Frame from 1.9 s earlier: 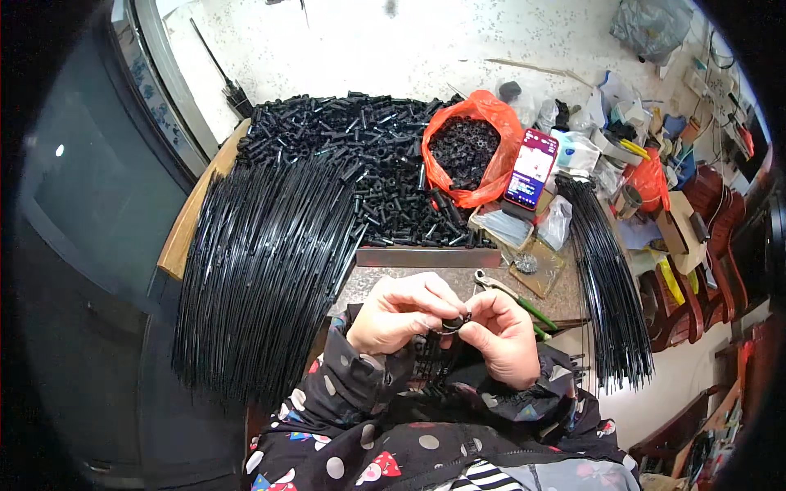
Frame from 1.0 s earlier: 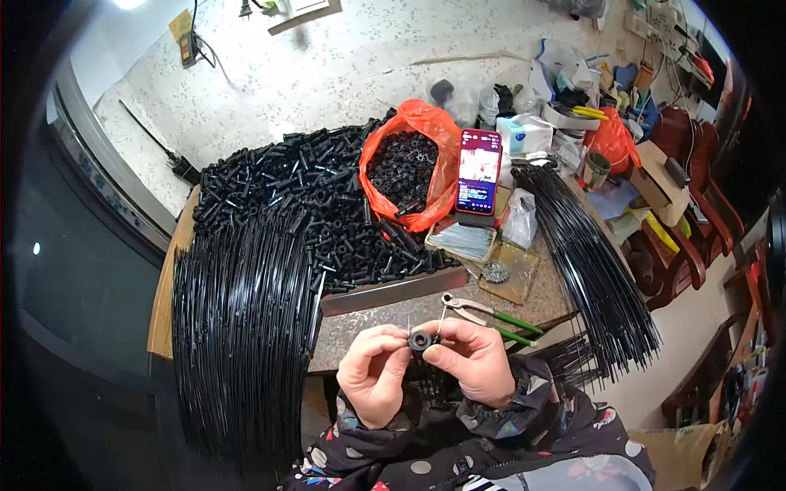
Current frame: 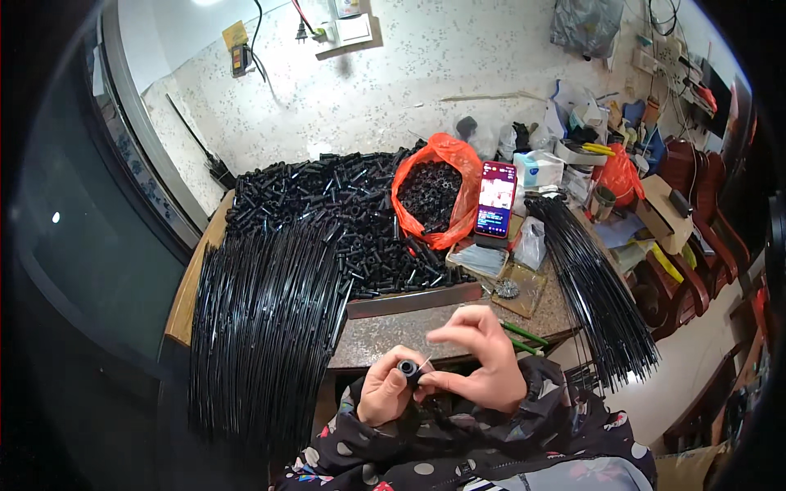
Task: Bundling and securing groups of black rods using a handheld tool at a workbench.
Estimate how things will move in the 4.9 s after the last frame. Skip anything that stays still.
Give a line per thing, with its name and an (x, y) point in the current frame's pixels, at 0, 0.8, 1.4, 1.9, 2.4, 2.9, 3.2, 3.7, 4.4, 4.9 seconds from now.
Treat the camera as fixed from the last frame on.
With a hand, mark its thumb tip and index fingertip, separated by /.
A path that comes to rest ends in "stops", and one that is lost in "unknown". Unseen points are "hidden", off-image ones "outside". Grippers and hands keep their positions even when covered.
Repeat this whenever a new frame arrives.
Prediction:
green-handled pincers: (516, 335) (516, 335) (454, 362) (432, 401) (427, 400) (460, 390) (451, 372) (461, 378) (449, 395) (506, 291)
black rod bundle with round plastic hub: (410, 374) (381, 382) (375, 351) (369, 378) (347, 362) (390, 359) (388, 357) (391, 358) (402, 363) (377, 375)
left hand: (401, 385)/(433, 381) (414, 394)/(414, 395) (367, 334)/(401, 318) (362, 363)/(397, 344) (374, 359)/(392, 353) (447, 392)/(426, 342) (456, 386)/(425, 339) (459, 384)/(427, 338) (451, 362)/(440, 344) (430, 386)/(412, 355)
right hand: (439, 394)/(445, 352) (515, 369)/(513, 343) (504, 405)/(498, 388) (495, 420)/(475, 421) (475, 440)/(467, 435) (505, 424)/(498, 425) (499, 398)/(486, 370) (495, 397)/(487, 368) (474, 438)/(464, 433) (525, 323)/(524, 310)

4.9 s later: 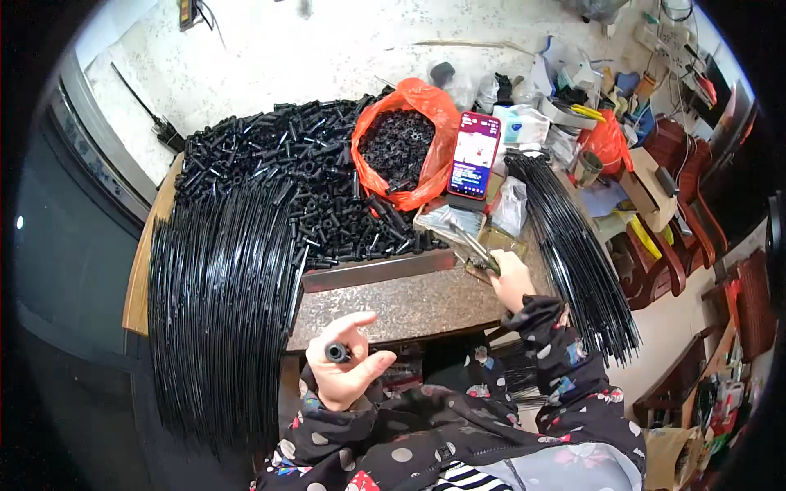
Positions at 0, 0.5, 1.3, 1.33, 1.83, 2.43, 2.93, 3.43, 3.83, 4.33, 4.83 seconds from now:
green-handled pincers: (478, 253) (473, 270) (490, 278) (491, 278) (525, 290) (498, 292) (502, 292) (437, 371) (444, 355) (434, 366) (434, 363)
black rod bundle with round plastic hub: (339, 355) (352, 347) (413, 350) (413, 349) (441, 385) (418, 353) (431, 350) (367, 339) (372, 336) (358, 356) (354, 346)
left hand: (397, 365)/(376, 330) (407, 361)/(394, 336) (472, 360)/(437, 300) (472, 361)/(437, 301) (494, 397)/(467, 329) (471, 366)/(445, 314) (480, 361)/(464, 297) (424, 353)/(409, 319) (423, 336)/(410, 327) (422, 350)/(402, 317) (427, 349)/(404, 324)
right hand: (498, 288)/(497, 273) (503, 290)/(496, 275) (445, 353)/(460, 336) (445, 354)/(460, 337) (481, 347)/(493, 322) (451, 359)/(460, 343) (458, 352)/(472, 320) (468, 399)/(437, 380) (485, 385)/(459, 361) (457, 398)/(435, 363) (456, 389)/(436, 359)

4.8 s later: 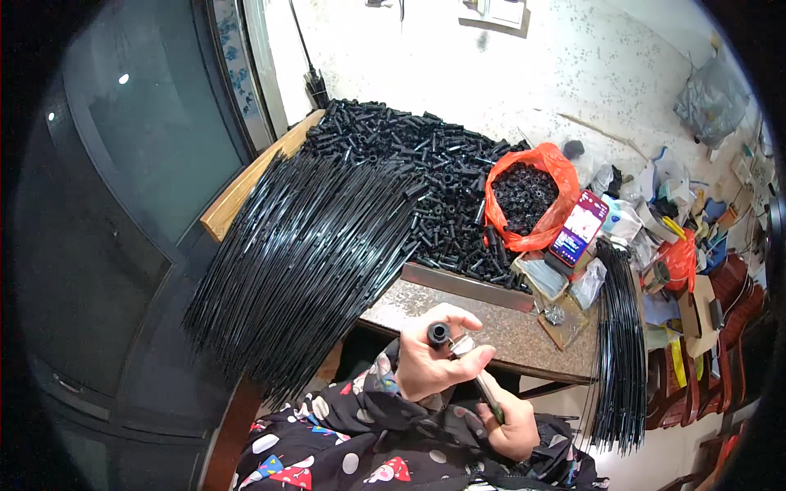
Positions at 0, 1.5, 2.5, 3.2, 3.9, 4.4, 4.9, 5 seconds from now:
green-handled pincers: (484, 385) (527, 340) stops
black rod bundle with round plastic hub: (438, 336) (431, 361) (621, 331) hidden hidden hidden hidden hidden
bunch of loose black rods: hidden hidden hidden hidden (295, 220) (275, 225) (287, 122) (326, 107)
left hand: (499, 363)/(488, 336) (298, 300)/(326, 217) outside (301, 267)/(300, 268) (280, 269)/(268, 268) (270, 265)/(255, 271) (299, 159)/(297, 171) (337, 143)/(334, 155)
right hand: (487, 418)/(488, 382) (469, 419)/(476, 373) (619, 368)/(643, 346) (523, 404)/(528, 371) (511, 377)/(510, 357) (504, 373)/(505, 352) (509, 366)/(511, 346) (515, 366)/(517, 346)

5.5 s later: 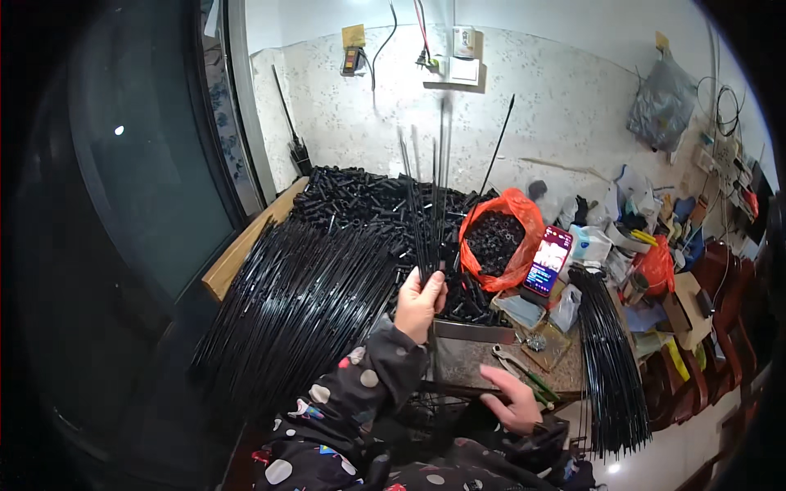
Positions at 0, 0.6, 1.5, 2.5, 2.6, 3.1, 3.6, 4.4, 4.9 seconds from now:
bunch of loose black rods: (430, 239) (432, 273) (448, 269) (445, 279) (442, 284) (466, 377) (456, 362) (458, 385) (449, 363)
left hand: (452, 283)/(452, 284) (458, 313)/(471, 310) (465, 316)/(477, 315) (393, 337)/(399, 342) (445, 333)/(458, 336) (476, 424)/(491, 419) (465, 409)/(458, 365) (460, 436)/(484, 425) (455, 430)/(476, 416)
right hand: (494, 409)/(497, 379) (465, 386)/(456, 379) (470, 390)/(462, 387) (457, 382)/(450, 384) (455, 386)/(449, 385) (495, 356)/(462, 378) (543, 339)/(476, 381) (488, 357)/(480, 362) (487, 420)/(471, 377)

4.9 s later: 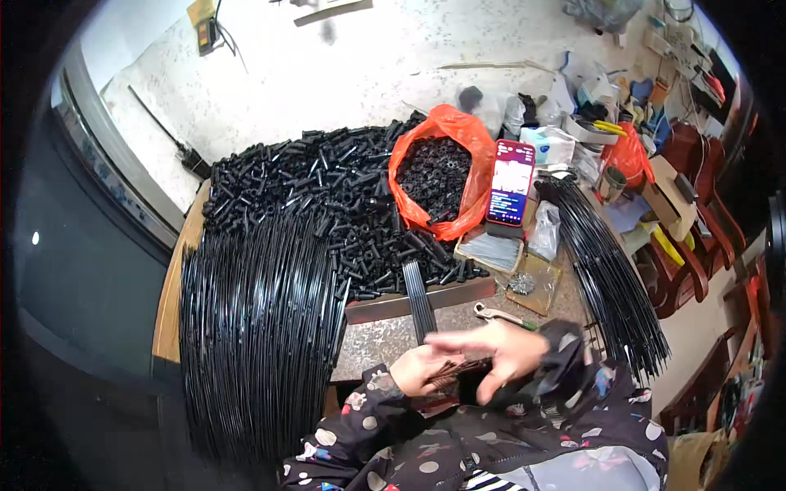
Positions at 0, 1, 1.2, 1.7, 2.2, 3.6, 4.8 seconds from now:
right hand: (487, 397)/(453, 351) (529, 250)/(532, 235) (531, 251)/(534, 236) (525, 247)/(527, 226) (518, 247)/(518, 229) (515, 243)/(515, 228) (511, 238)/(508, 220)

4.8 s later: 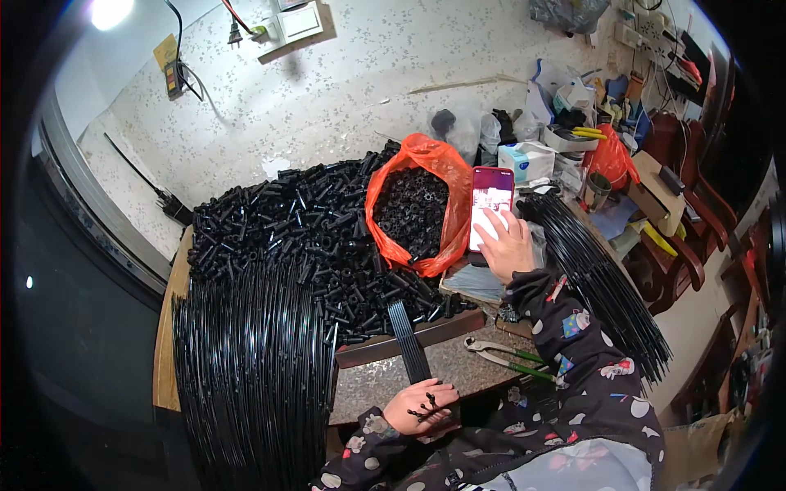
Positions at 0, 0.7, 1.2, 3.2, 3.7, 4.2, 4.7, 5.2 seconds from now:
right hand: (492, 260)/(488, 242) (496, 269)/(492, 253) (507, 268)/(506, 255) (504, 262)/(503, 247) (491, 262)/(487, 247) (514, 249)/(514, 232) (456, 394)/(429, 338) (447, 421)/(426, 402)

